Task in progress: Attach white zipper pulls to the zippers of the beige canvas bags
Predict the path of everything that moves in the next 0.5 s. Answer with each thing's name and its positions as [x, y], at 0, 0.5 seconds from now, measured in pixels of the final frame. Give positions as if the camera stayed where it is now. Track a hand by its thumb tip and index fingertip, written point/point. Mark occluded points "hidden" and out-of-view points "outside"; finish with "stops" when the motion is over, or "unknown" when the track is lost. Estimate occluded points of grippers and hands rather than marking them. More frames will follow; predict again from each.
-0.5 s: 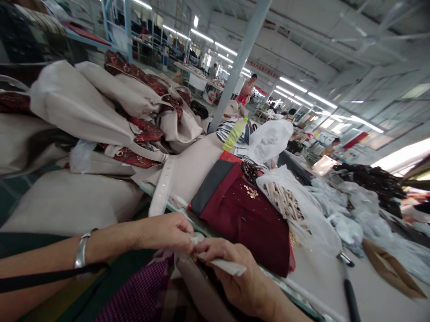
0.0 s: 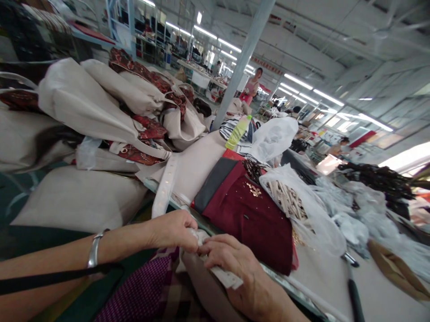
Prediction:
beige canvas bag with gold zipper: [205, 291] [214, 253]
white zipper pull: [224, 275] [289, 256]
left hand: [193, 251]/[186, 246] [208, 214]/[190, 213]
right hand: [219, 267]/[206, 272] [273, 256]/[264, 261]

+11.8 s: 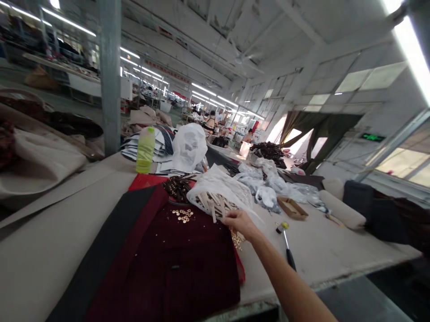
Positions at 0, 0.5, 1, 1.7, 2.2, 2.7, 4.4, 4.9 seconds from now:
white zipper pull: [224, 213] [173, 298] hidden hidden hidden outside hidden hidden
right hand: [219, 221]/[224, 224] outside/[161, 303] unknown

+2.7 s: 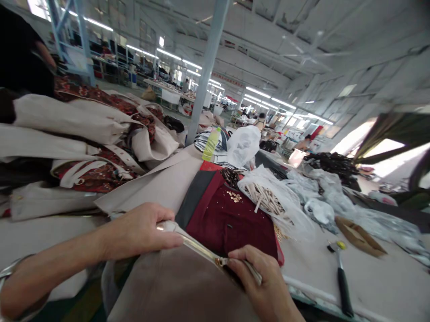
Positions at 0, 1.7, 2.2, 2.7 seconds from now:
beige canvas bag with gold zipper: [181, 286] hidden hidden [182, 234]
white zipper pull: [247, 267] hidden hidden [217, 205]

